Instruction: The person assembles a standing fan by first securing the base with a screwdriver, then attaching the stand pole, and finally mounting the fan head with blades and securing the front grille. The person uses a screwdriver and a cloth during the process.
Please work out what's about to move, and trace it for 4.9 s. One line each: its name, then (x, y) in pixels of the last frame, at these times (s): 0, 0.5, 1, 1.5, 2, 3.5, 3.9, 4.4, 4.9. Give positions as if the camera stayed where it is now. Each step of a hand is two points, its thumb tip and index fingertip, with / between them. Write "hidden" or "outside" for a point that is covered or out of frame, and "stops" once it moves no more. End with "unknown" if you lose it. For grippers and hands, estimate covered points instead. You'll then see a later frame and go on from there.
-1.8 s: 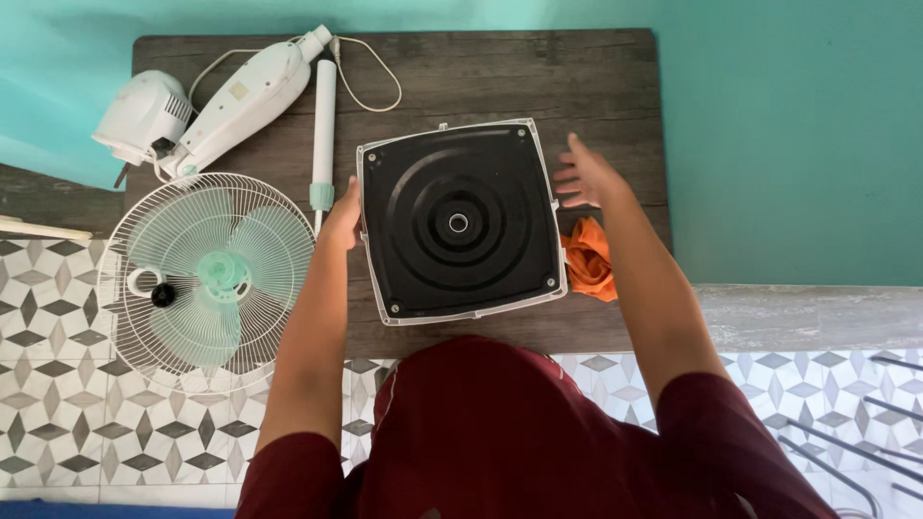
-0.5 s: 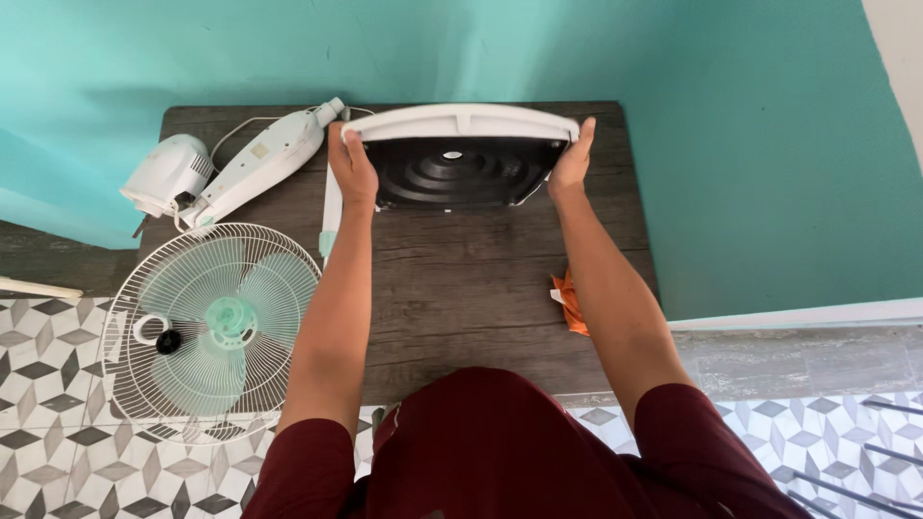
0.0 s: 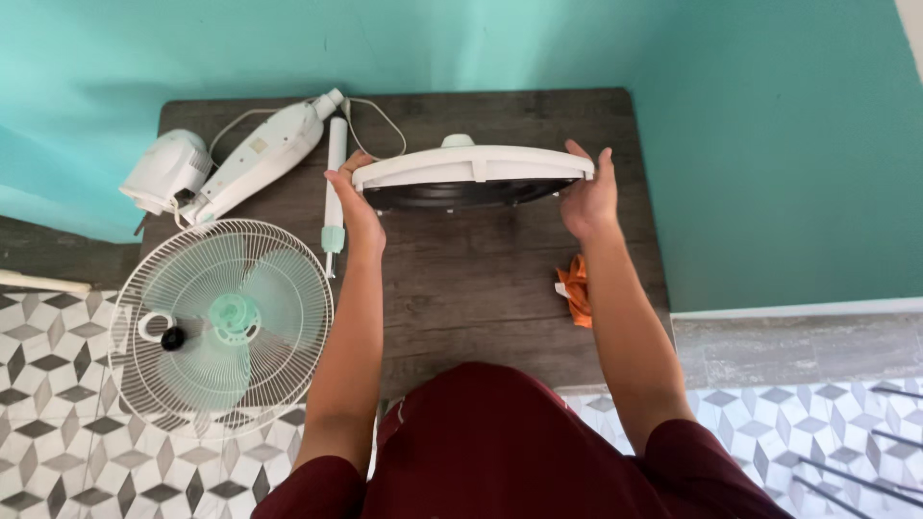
white square fan base: (470, 173) (465, 269) (459, 276) (458, 278) (456, 277) (491, 211) stops
red-handled screwdriver: (602, 245) (602, 245) (602, 245) (602, 245) (602, 245) (602, 245) (622, 236) (606, 182) (402, 281)
orange cloth: (575, 291) (575, 291) (575, 291) (575, 291) (575, 291) (601, 307) (608, 315) stops
left hand: (327, 175)/(367, 160) (366, 307)/(372, 281) (392, 323)/(372, 310) (394, 319)/(357, 297) (391, 330)/(372, 320) (433, 235)/(411, 231) (427, 272)/(401, 258) (413, 306)/(400, 295) (417, 273)/(412, 279)
right hand: (609, 154)/(567, 145) (574, 276)/(549, 273) (520, 309)/(549, 298) (521, 317)/(547, 291) (522, 312)/(553, 295) (633, 253)/(649, 242) (620, 257)/(635, 264) (599, 204)/(593, 204) (428, 302)/(427, 305)

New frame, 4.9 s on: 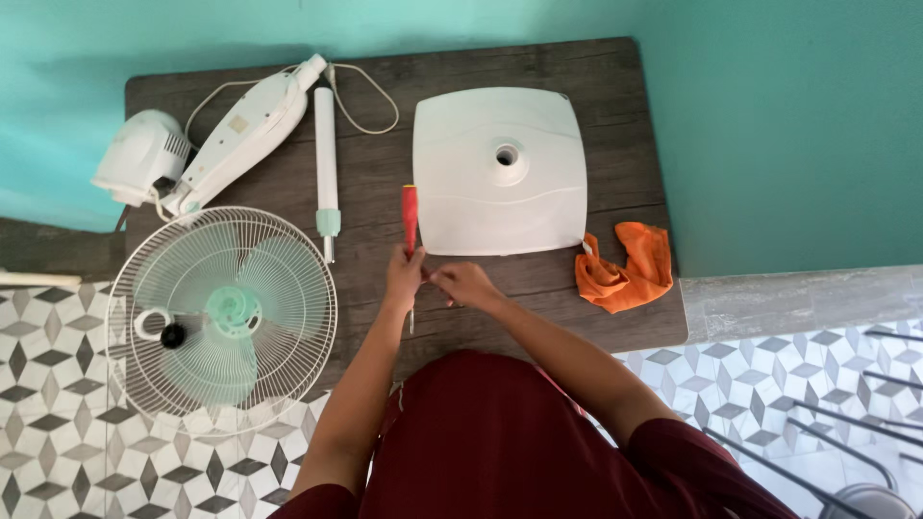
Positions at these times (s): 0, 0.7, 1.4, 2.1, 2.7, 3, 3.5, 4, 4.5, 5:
white square fan base: (500, 170) (491, 176) (568, 158) (547, 164) (535, 179) (545, 179) (559, 164) (570, 170) (557, 160) (557, 160)
red-handled screwdriver: (411, 252) (411, 225) (483, 204) (437, 286) (483, 257) (497, 264) (510, 249) (536, 257) (443, 279) (418, 291)
orange cloth: (625, 270) (625, 270) (625, 270) (602, 276) (606, 308) (614, 295) (596, 340) (594, 289) (534, 294) (408, 167)
left hand: (422, 245)/(418, 252) (412, 210)/(415, 212) (484, 186)/(486, 183) (438, 270)/(441, 263) (486, 237)/(490, 236) (497, 240)/(507, 236) (511, 228)/(523, 223) (541, 236)/(553, 234) (454, 264)/(455, 269) (422, 289)/(416, 268)
right hand: (437, 273)/(435, 277) (558, 210)/(564, 213) (624, 202)/(641, 198) (609, 280)/(611, 273) (612, 292)/(592, 292) (610, 310)/(616, 295) (587, 325)/(581, 320) (599, 277)/(603, 276) (535, 289)/(531, 282) (445, 245)/(448, 230)

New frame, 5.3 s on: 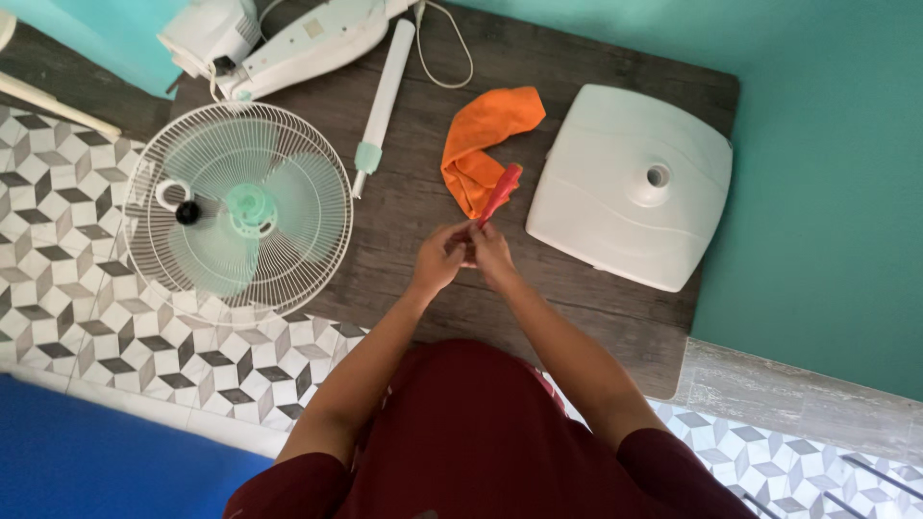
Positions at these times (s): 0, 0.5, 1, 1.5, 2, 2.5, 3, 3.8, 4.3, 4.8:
red-handled screwdriver: (477, 228) (515, 145) (487, 145) (485, 133) stops
white stand pole with mint collar: (382, 107) (382, 107) (388, 92) (378, 121) (516, 156) (764, 94) (745, 92) (739, 99) (732, 102) (746, 103)
left hand: (458, 247)/(467, 225) (394, 175)/(381, 147) (396, 158)/(379, 105) (389, 161)/(381, 128) (459, 164)/(483, 124) (661, 156)/(684, 125) (666, 148)/(676, 122) (646, 147)/(666, 130) (634, 153)/(654, 139) (671, 164)/(671, 132)
right hand: (472, 222)/(466, 224) (493, 151)/(509, 140) (468, 173)/(487, 159) (406, 177)/(421, 126) (486, 152)/(501, 143) (732, 87)/(748, 81) (724, 86)/(735, 84) (719, 99)/(725, 96) (720, 92)/(737, 90) (714, 91)/(730, 92)

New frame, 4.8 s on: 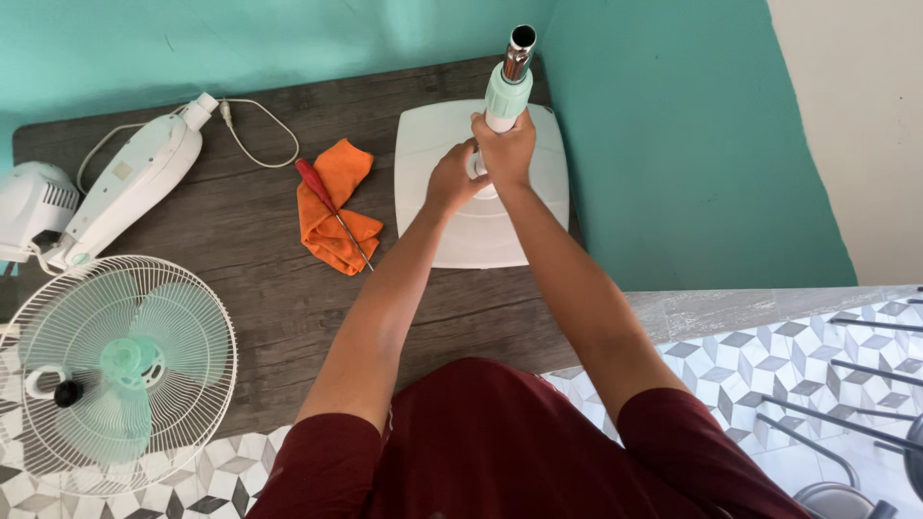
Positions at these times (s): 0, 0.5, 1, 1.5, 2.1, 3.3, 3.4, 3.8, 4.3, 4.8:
white stand pole with mint collar: (500, 117) (510, 124) (504, 106) (517, 107) (511, 105) (510, 102) (511, 100) (510, 115) (540, 70) (561, 68)
left hand: (492, 175)/(479, 149) (503, 180)/(494, 144) (519, 139)/(511, 114) (522, 145)/(514, 110) (517, 139)/(511, 111) (526, 129)/(512, 112) (526, 132)/(511, 113) (518, 158)/(502, 120) (471, 233)/(461, 177) (472, 234)/(461, 178)
right hand: (476, 115)/(489, 110) (487, 149)/(488, 129) (469, 107)/(485, 87) (486, 106)/(497, 94) (500, 126)/(490, 95) (492, 106)/(493, 91) (487, 108)/(493, 94) (489, 118)/(493, 106) (532, 59)/(533, 41) (569, 17)/(569, 22)

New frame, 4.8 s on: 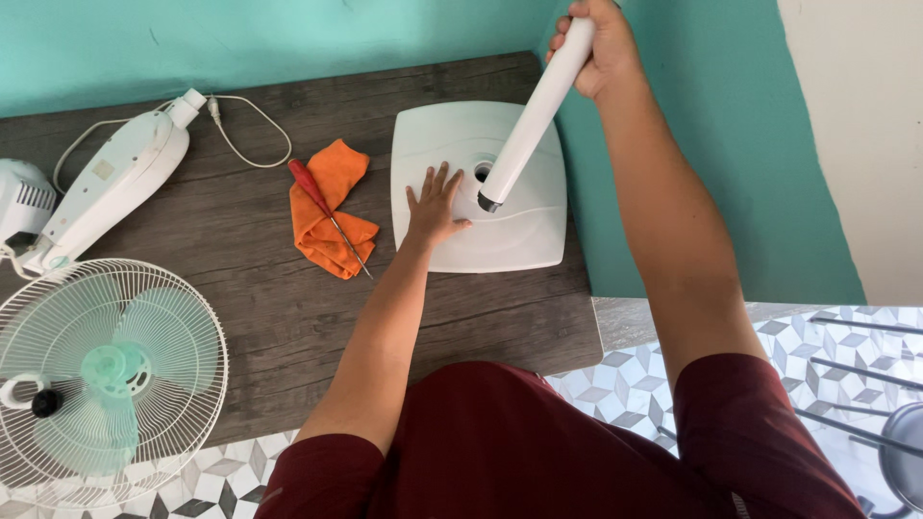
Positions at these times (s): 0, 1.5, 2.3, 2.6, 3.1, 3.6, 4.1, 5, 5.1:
white stand pole with mint collar: (567, 61) (592, 106) (532, 100) (520, 113) (527, 103) (523, 106) (516, 106) (532, 32) (539, 35)
left hand: (472, 228)/(461, 172) (468, 236)/(458, 180) (471, 231)/(460, 174) (471, 228)/(462, 172) (506, 142)/(497, 99) (530, 139)/(520, 85) (528, 137)/(522, 111) (551, 76)/(541, 40) (553, 82)/(542, 46)
right hand: (576, 8)/(576, 13) (597, 104)/(598, 74) (517, 97)/(522, 80) (507, 117)/(508, 103) (508, 107)/(512, 96) (505, 109)/(507, 97) (494, 108)/(500, 96) (517, 20)/(519, 15) (520, 30)/(525, 21)

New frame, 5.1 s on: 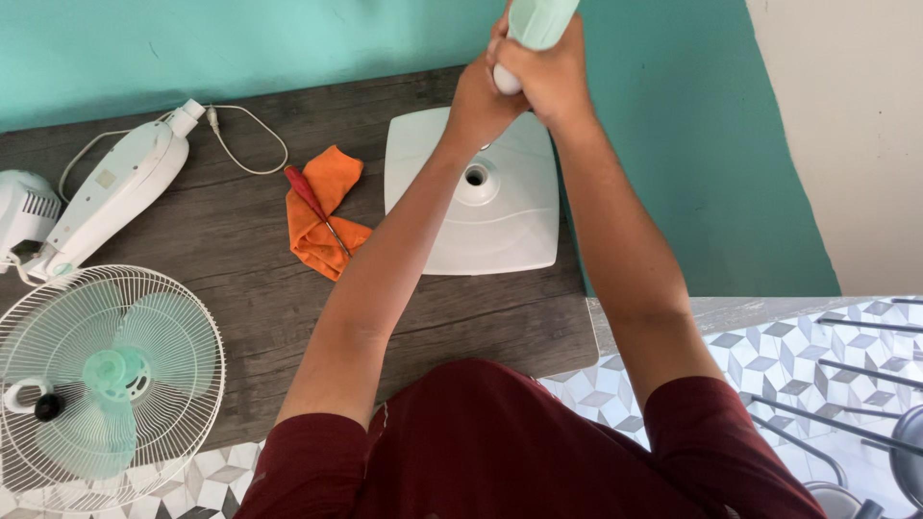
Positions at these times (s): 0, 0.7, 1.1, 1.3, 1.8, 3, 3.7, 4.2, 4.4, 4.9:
white stand pole with mint collar: (519, 58) (503, 119) (505, 118) (503, 126) (502, 121) (510, 117) (509, 129) (515, 113) (508, 127) (504, 127)
left hand: (536, 101)/(526, 67) (514, 154)/(514, 131) (505, 159)/(506, 135) (514, 146)/(497, 113) (506, 164)/(509, 145) (519, 151)/(509, 116) (524, 146)/(508, 107) (522, 144)/(507, 113) (526, 148)/(517, 121) (517, 160)/(510, 136)
right hand: (499, 54)/(502, 45) (474, 120)/(485, 110) (483, 126)/(491, 111) (481, 115)/(498, 107) (488, 140)/(488, 128) (482, 117)/(494, 97) (492, 129)/(496, 118) (497, 127)/(503, 111) (484, 119)/(492, 108) (481, 121)/(492, 113)

